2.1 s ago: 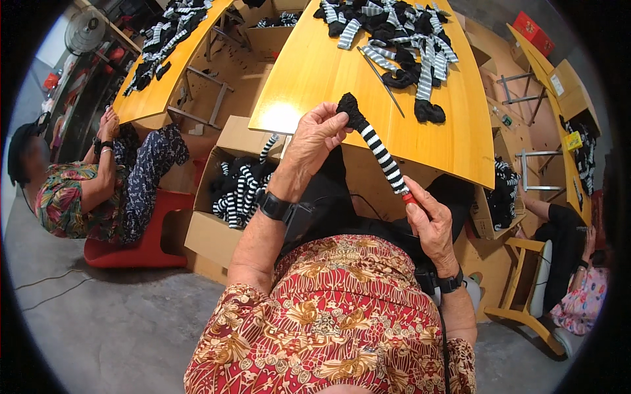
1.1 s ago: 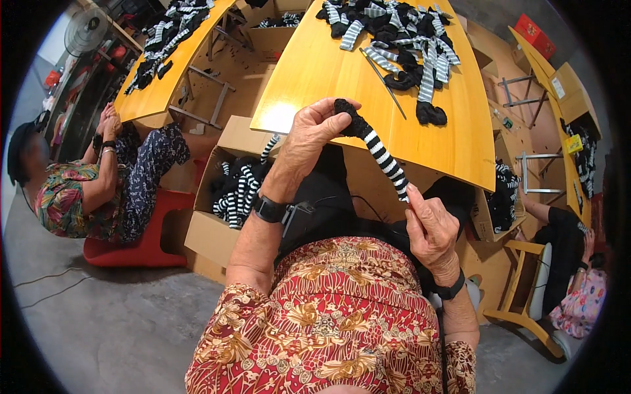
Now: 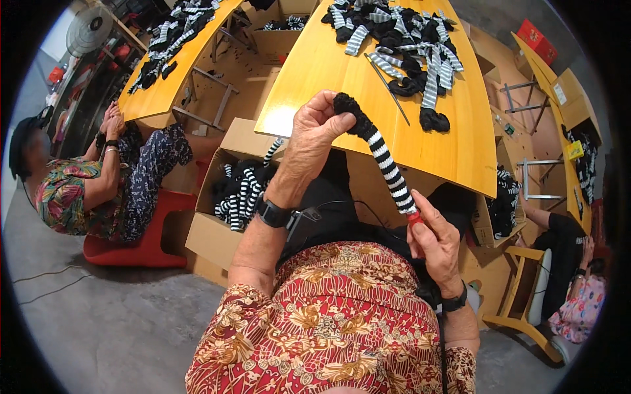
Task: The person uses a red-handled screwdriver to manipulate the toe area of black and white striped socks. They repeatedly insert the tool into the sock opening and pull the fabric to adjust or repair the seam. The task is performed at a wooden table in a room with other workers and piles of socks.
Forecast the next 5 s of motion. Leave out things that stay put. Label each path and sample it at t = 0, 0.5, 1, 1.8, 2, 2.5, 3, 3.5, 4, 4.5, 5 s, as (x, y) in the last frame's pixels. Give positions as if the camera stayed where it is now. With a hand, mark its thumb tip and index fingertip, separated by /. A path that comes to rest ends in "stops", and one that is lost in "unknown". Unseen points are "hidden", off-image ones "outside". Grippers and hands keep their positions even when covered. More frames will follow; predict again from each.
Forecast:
black and white striped sock: (380, 149) (390, 139) (389, 139) (378, 162) (386, 152) (390, 145) (389, 152) (393, 158) (386, 162) (381, 159) (387, 148)
red-handled screwdriver: (414, 218) (416, 203) (415, 201) (418, 218) (418, 218) (419, 211) (418, 216) (417, 212) stops
left hand: (351, 118)/(348, 103) (365, 114)/(363, 112) (366, 114)/(374, 111) (347, 126)/(354, 120) (354, 118)/(357, 112) (352, 109)/(359, 102) (374, 129)/(377, 118) (392, 124)/(399, 129) (389, 131)/(395, 143) (364, 119)/(377, 125) (346, 113)/(350, 107)
right hand: (418, 227)/(413, 197) (416, 207)/(421, 179) (414, 209)/(418, 181) (413, 224)/(407, 198) (419, 220)/(413, 197) (420, 212)/(413, 188) (418, 216)/(409, 193) (417, 214)/(411, 187) (412, 214)/(407, 186) (413, 213)/(408, 185) (420, 213)/(415, 189)

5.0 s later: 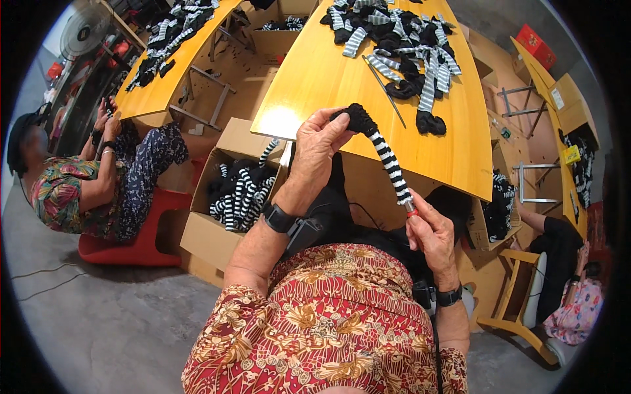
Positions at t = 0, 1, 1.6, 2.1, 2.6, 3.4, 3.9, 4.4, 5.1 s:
black and white striped sock: (384, 151) (382, 153) (382, 160) (396, 159) (403, 152) (378, 153) (384, 156) (393, 153) (395, 161)
left hand: (343, 115)/(347, 110) (362, 122)/(365, 118) (368, 130)/(366, 130) (362, 123)/(366, 117) (369, 112)/(364, 102) (356, 114)/(359, 108) (364, 123)/(365, 117) (374, 131)/(376, 131) (380, 121)/(388, 120)
right hand: (415, 216)/(411, 192) (413, 213)/(405, 189) (416, 215)/(407, 190) (422, 217)/(415, 193) (422, 216)/(421, 191) (410, 221)/(414, 195) (412, 227)/(411, 201) (417, 215)/(415, 192) (420, 227)/(421, 202)

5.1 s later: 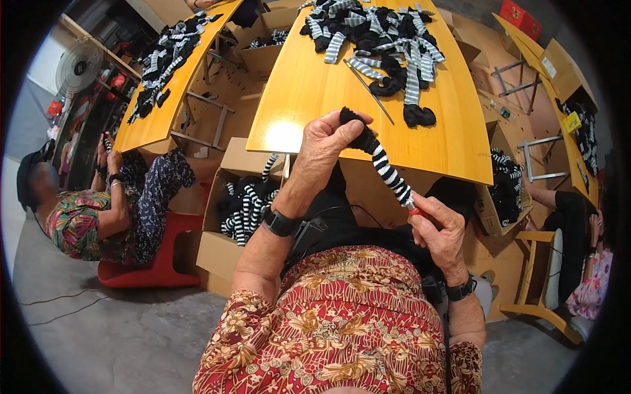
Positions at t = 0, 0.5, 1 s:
black and white striped sock: (381, 160) (376, 143) (374, 151)
left hand: (359, 123)/(368, 121) (343, 117)/(351, 111) (352, 128)/(359, 130)

